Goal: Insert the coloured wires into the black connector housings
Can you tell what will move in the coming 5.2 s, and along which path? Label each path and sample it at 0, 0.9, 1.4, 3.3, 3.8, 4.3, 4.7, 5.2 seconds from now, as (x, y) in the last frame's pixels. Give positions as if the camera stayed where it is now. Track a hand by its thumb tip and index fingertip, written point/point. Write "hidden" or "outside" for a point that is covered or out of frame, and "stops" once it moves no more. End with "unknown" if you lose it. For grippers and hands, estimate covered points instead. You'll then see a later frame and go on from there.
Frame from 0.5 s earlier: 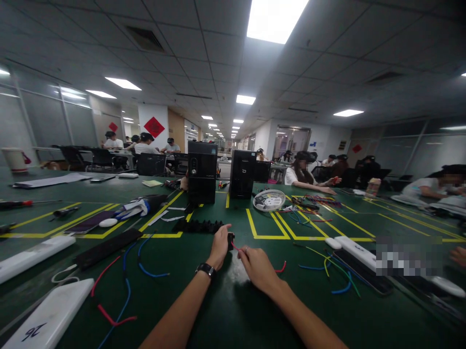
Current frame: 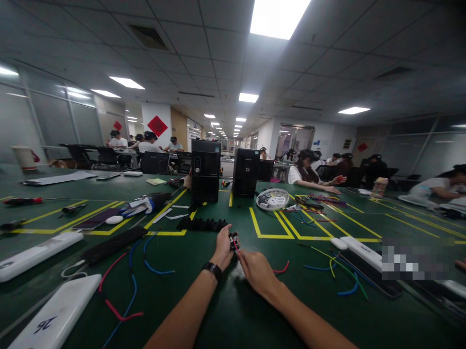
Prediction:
red wire: (279, 272) (277, 274) (273, 275) (263, 233) (269, 233) (298, 249) (282, 249) (287, 268)
black connector housing: (234, 241) (232, 236) (214, 225) (186, 221) (191, 221) (196, 221) (199, 221) hidden
row of black connector housings: (205, 225) (205, 225) (205, 225) (213, 220) (218, 222) (223, 223) (226, 223) (260, 227)
left hand: (230, 226)/(232, 224) (226, 225)/(229, 221) (213, 218)/(213, 215) (178, 220)/(186, 210) unknown
right hand: (240, 256)/(239, 261) (240, 250)/(237, 259) (237, 262)/(238, 270) (233, 227)/(234, 222) (243, 218)/(242, 221) (268, 236)/(265, 238) (273, 236)/(270, 240) (243, 277)/(248, 270)

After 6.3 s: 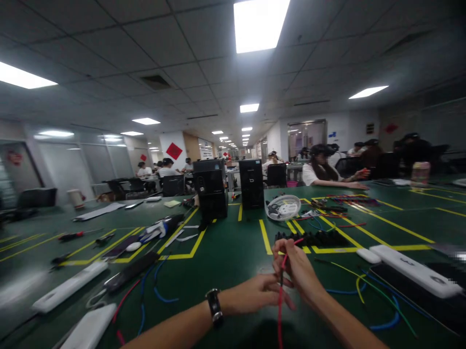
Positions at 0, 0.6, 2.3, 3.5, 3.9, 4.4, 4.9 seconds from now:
red wire: (280, 305) (272, 325) hidden (131, 288) stops
black connector housing: hidden hidden (282, 242) (240, 256) stops
long yellow-green wire: (375, 285) (375, 285) hidden (295, 291) (294, 293) (293, 299) (293, 301)
left hand: (286, 300)/(296, 297) (271, 284)/(269, 270) (288, 238)/(283, 233) (235, 247)/(236, 246) (238, 248)/(239, 246) (246, 259)/(240, 244) (245, 256)/(235, 241)
right hand: (285, 240)/(274, 250) (264, 255)/(251, 261) (344, 255)/(341, 255) (256, 274)/(256, 273) (256, 275)/(255, 273) (253, 281)/(252, 279) (251, 281)/(248, 289)

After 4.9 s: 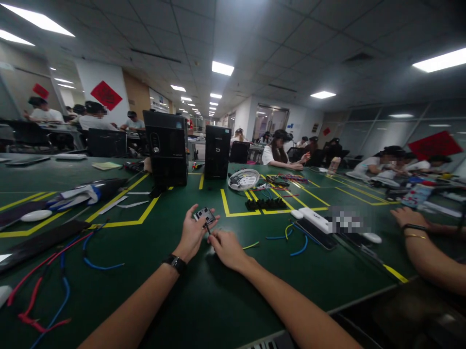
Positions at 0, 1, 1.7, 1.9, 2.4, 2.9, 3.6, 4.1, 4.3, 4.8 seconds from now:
long yellow-green wire: (246, 247) (247, 247) (241, 257) (245, 249) (246, 246) (241, 244) (237, 246) stops
left hand: (208, 217)/(198, 204) (196, 215)/(204, 212) (194, 218)/(190, 212) (196, 217)/(192, 211) (193, 214)/(189, 206) (192, 212)/(188, 206) stops

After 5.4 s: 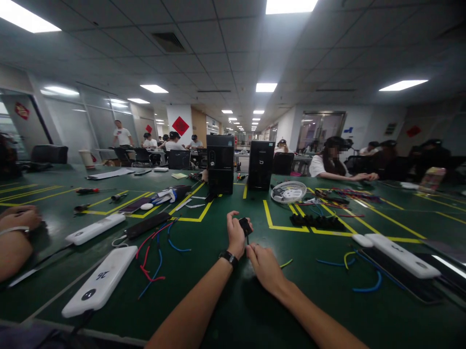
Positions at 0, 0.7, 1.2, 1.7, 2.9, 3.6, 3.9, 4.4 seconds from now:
black connector housing: (245, 227) (241, 222) (244, 221) (235, 226) (212, 209) stops
long yellow-green wire: (282, 266) (281, 268) (285, 264) (287, 264) (298, 262) (183, 220) (168, 247) (155, 259)
left hand: (239, 218)/(237, 214) (236, 214)/(236, 210) (239, 212)/(239, 208) (229, 211)/(231, 216) (213, 216)/(215, 208) (172, 226)/(181, 217) (172, 224)/(182, 217) (192, 222)/(203, 210)
right hand: (248, 247)/(246, 258) (249, 243)/(246, 257) (252, 240)/(250, 254) (251, 243)/(249, 255) (263, 255)/(256, 255) (183, 232)/(181, 232) (168, 237)/(164, 235) (158, 253)/(152, 251)

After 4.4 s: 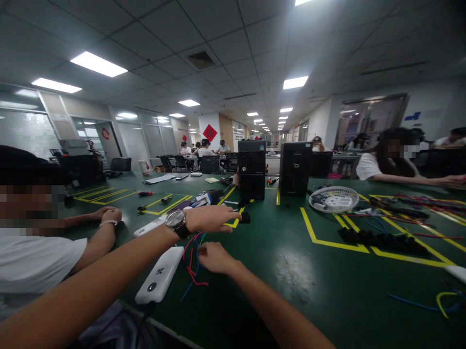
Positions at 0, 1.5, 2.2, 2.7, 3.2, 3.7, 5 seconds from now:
black connector housing: hidden (348, 238) (354, 240) (341, 268) (296, 238) (293, 234) (296, 233)
long yellow-green wire: (198, 262) (202, 243) stops
blue wire: (421, 305) (404, 305) (400, 326) (401, 334) (314, 242) (303, 247) (308, 255)
short yellow-green wire: (440, 297) hidden (431, 288) (423, 286) stops
left hand: (233, 232)/(242, 220) (345, 235)/(334, 221) (359, 252)/(356, 235) (342, 279)/(343, 267) (306, 250)/(294, 229) (307, 246)/(291, 226) (306, 246)/(291, 224)
right hand: (202, 257)/(196, 254) (433, 310)/(417, 301) (424, 322)/(412, 318) (413, 309)/(413, 304) (311, 242)/(307, 243) (299, 244)/(301, 248) (306, 243)/(310, 249)

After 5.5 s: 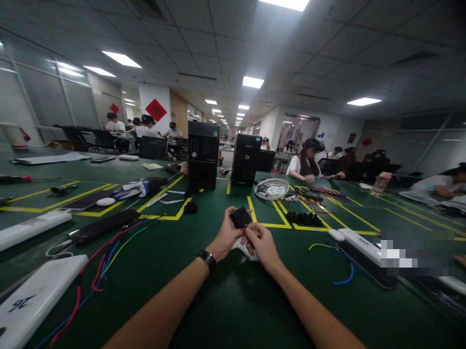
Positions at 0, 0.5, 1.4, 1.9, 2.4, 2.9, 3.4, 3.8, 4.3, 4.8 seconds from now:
black connector housing: (240, 218) (241, 219) (242, 219) (243, 219) (242, 219) (241, 219) (241, 220) (241, 219) (239, 222) (233, 226)
blue wire: (245, 238) (245, 242) (246, 248) (248, 251) (249, 259) (246, 256) (243, 250) (241, 247) (241, 242) (239, 238)
left hand: (250, 229)/(238, 209) (251, 231)/(242, 208) (246, 234)/(243, 208) (247, 231)/(243, 208) (246, 225)/(241, 210) (245, 223)/(242, 209) (245, 225)/(242, 210) (245, 225)/(243, 209) (245, 228)/(242, 212) (232, 211)/(239, 215)
right hand: (246, 227)/(248, 231) (245, 229)/(246, 233) (243, 230)/(245, 233) (244, 228)/(247, 234) (242, 230)/(242, 233) (237, 234)/(239, 246) (237, 234)/(237, 246) (238, 235)/(238, 247) (239, 235)/(239, 247) (237, 239)/(234, 250)

